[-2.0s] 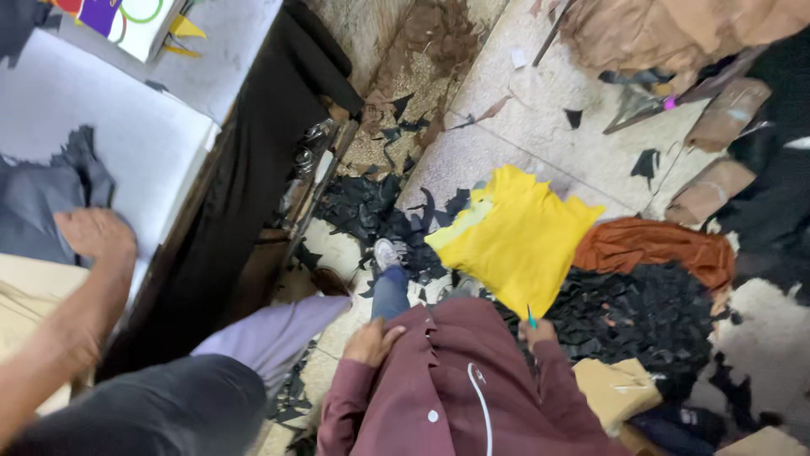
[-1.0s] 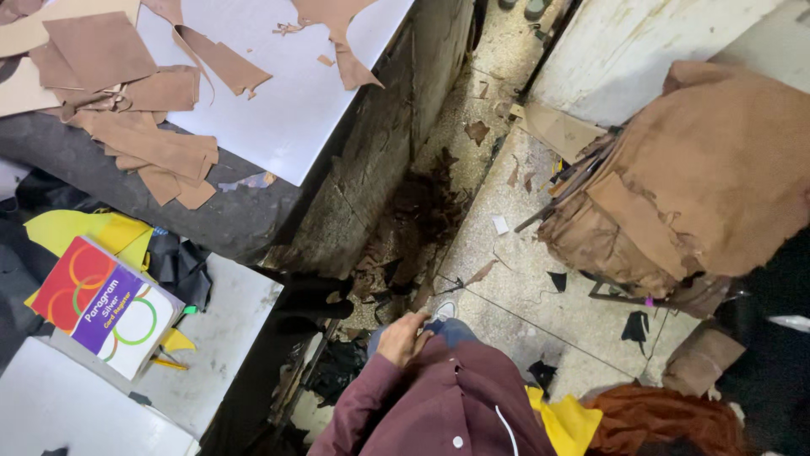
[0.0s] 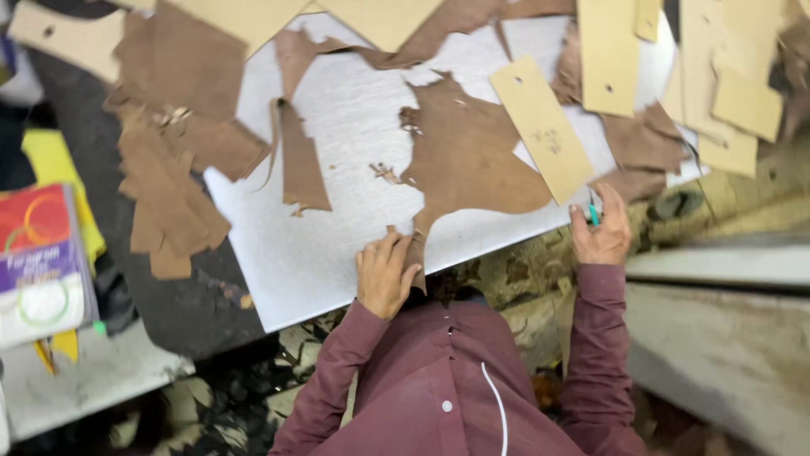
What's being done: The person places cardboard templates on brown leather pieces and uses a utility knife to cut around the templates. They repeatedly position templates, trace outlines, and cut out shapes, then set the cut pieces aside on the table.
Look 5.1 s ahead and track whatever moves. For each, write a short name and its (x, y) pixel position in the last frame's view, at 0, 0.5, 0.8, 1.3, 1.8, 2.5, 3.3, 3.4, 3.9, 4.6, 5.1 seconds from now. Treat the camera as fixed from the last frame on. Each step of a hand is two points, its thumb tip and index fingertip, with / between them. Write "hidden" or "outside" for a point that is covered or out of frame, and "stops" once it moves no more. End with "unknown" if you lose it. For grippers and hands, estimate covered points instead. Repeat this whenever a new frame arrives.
teal utility knife: (594, 213) (563, 163) (571, 144) (653, 214) (558, 213) (586, 193) (571, 219) (562, 225) (539, 362) (507, 395) (523, 318)
wide labelled cardboard template with hole: (542, 129) (528, 120) (523, 116) (603, 131) (471, 191) (489, 174) (525, 172) (494, 190) (490, 298) (675, 376) hidden
left hand: (415, 268)/(406, 237) (472, 332)/(466, 326) (476, 325)/(471, 318) (424, 304)/(423, 292) (434, 251)/(431, 236) (481, 280)/(477, 268) (415, 307)/(407, 304) (392, 285)/(381, 282) (344, 272)/(336, 274) (364, 277)/(341, 281) (373, 291)/(355, 284)
right hand: (574, 209)/(597, 187) (542, 173)/(570, 139) (545, 163)/(565, 138) (621, 202)/(618, 194) (534, 218)/(527, 211) (560, 198)/(555, 190) (547, 215)/(543, 209) (541, 224)/(539, 219) (525, 349)/(520, 341) (508, 394)/(503, 378) (511, 306)/(515, 296)

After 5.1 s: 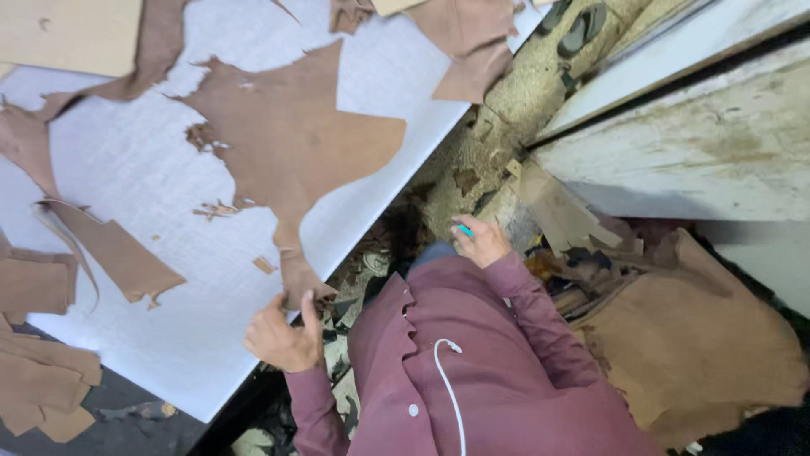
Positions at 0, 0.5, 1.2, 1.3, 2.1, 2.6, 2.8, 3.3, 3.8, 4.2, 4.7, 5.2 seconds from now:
teal utility knife: (464, 231) (446, 150) (438, 106) (439, 107) outside outside (435, 65) (424, 129) (420, 173) (423, 164) (444, 131) (414, 126)
narrow cardboard strip template: hidden hidden hidden hidden outside (354, 60) (343, 136) (342, 175) (330, 181) stops
left hand: (304, 291)/(281, 296) (349, 291)/(349, 278) (421, 222)/(448, 195) (418, 240)/(436, 198) (362, 197)/(306, 176) (333, 235)/(280, 232) (302, 249)/(281, 237) (315, 229)/(284, 207) (298, 233)/(283, 224) (292, 225)/(280, 217) (339, 253)/(326, 240) (349, 302)/(361, 313)
right hand: (448, 226)/(449, 213) (435, 145)/(434, 130) (416, 114)/(430, 114) (417, 113)/(431, 114) outside outside (407, 77)/(401, 73) (398, 138)/(398, 129) (426, 172)/(397, 150) (424, 168)/(392, 149) (429, 136)/(430, 104) (407, 129)/(395, 103)

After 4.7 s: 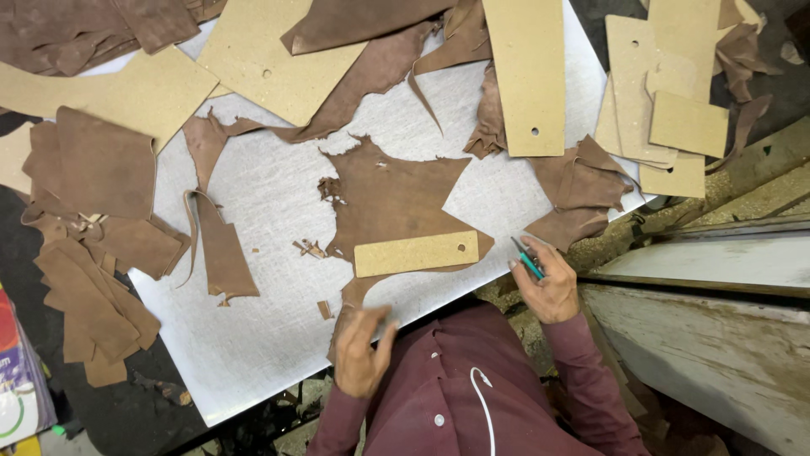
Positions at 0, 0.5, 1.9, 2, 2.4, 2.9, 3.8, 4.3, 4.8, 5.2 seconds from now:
teal utility knife: (529, 262) (503, 246) (461, 254) (459, 254) (470, 271) (484, 290) (599, 447) (658, 399) (707, 360) (736, 266)
left hand: (393, 323)/(386, 306) (377, 366)/(381, 379) (402, 367)/(400, 392) (402, 377)/(395, 399) (463, 325)/(437, 277) (458, 329)/(435, 278) outside unknown
right hand: (514, 261)/(525, 236) (496, 245)/(496, 221) (449, 254)/(451, 241) (449, 257)/(449, 241) (423, 251)/(408, 239) (461, 285)/(467, 269) outside unknown

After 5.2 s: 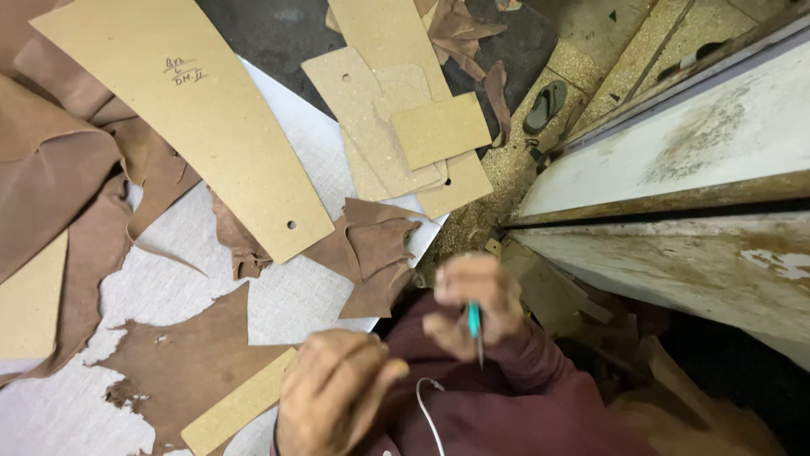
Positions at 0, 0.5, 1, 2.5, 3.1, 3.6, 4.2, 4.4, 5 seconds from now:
teal utility knife: (475, 324) (448, 93) (436, 107) hidden hidden hidden hidden hidden (336, 352)
narrow cardboard strip template: (243, 403) (243, 403) (243, 403) (243, 403) (243, 403) (253, 390) (271, 376) (273, 377) (253, 396)
small rectangular cardboard template: (440, 129) (424, 135) (414, 138) (411, 165) stops
left hand: (403, 367)/(379, 350) (375, 244)/(349, 216) (364, 238)/(337, 212) (338, 302)/(321, 288) (356, 360)/(340, 354) (230, 442)/(216, 439) (365, 425)/(314, 369) (366, 425)/(316, 372) (317, 407)/(288, 375)
right hand: (429, 323)/(444, 292) (424, 91)/(445, 62) (414, 112)/(426, 76) unknown

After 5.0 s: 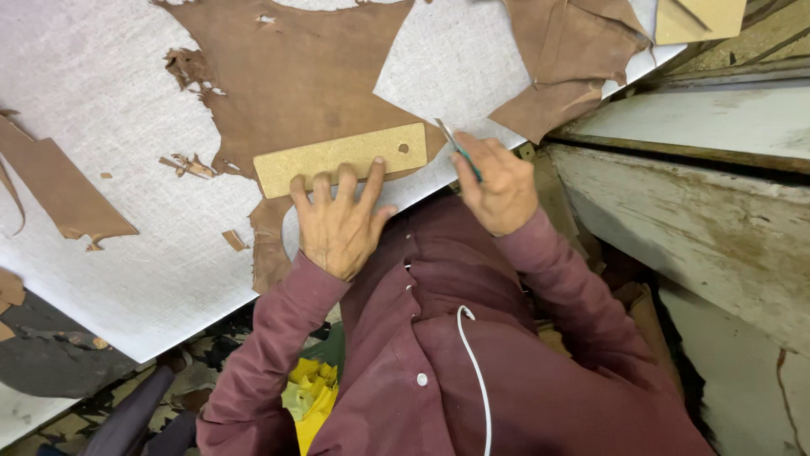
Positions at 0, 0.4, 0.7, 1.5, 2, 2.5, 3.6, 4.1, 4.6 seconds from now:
teal utility knife: (463, 155) (436, 191) (345, 241) (305, 213) (552, 159) (437, 161) (766, 213) (441, 229) outside
narrow cardboard strip template: (340, 160) (344, 158) (362, 160) (376, 168) (362, 167) (303, 193) (161, 142) stops
ragged brown leather piece: (297, 76) (297, 76) (297, 76) (297, 76) (297, 76) (297, 76) (342, 6) (334, 25) (334, 25)
rectangular brown leather strip: hidden hidden hidden hidden hidden (381, 150) (737, 152) (395, 218) (6, 271)
left hand: (391, 208)/(379, 158) (367, 166)/(406, 135) (351, 141)/(385, 133) (369, 149)/(409, 138) (339, 143)/(387, 140) (295, 222)/(274, 185) (408, 65)/outside (400, 233)/(396, 189) outside
right hand: (457, 152)/(459, 129) (441, 206)/(440, 185) (345, 234)/(347, 215) (307, 224)/(289, 202) (471, 169)/(460, 155) (418, 155)/(437, 132) (723, 126)/(733, 97) (420, 225)/(400, 207) outside

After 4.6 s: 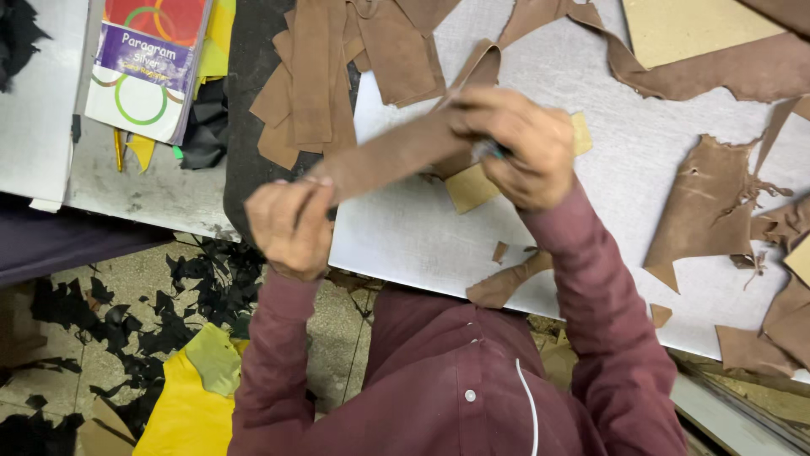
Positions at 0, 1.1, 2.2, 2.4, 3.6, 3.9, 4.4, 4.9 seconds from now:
teal utility knife: (494, 149) (653, 323) (676, 241) (717, 253) outside outside outside outside
ragged brown leather piece: (706, 205) (706, 205) (712, 194) (716, 214) outside stops
rectangular brown leather strip: (390, 155) (288, 72) stops
small curved brown leather offcut: (509, 281) (525, 219) hidden hidden hidden hidden hidden hidden
tapered leather scrap with thin tail: (471, 89) (471, 89) (434, 255) (436, 257) (436, 257) (436, 257) (436, 257) hidden
large brown leather panel: hidden hidden hidden hidden outside (796, 175) outside outside
long ragged brown leather scrap: (721, 73) (721, 73) (721, 73) (721, 73) (721, 73) (721, 73) (721, 73) (638, 72)
left hand: (316, 192)/(322, 182) (508, 234)/(496, 212) (435, 277)/(419, 255) (510, 198)/(503, 171) (681, 159)/(711, 80) (678, 209)/(761, 113) (641, 156)/(670, 160) outside
right hand: (489, 133)/(470, 123) (635, 310)/(661, 309) (676, 232)/(710, 223) (733, 244)/(743, 244) outside outside outside outside

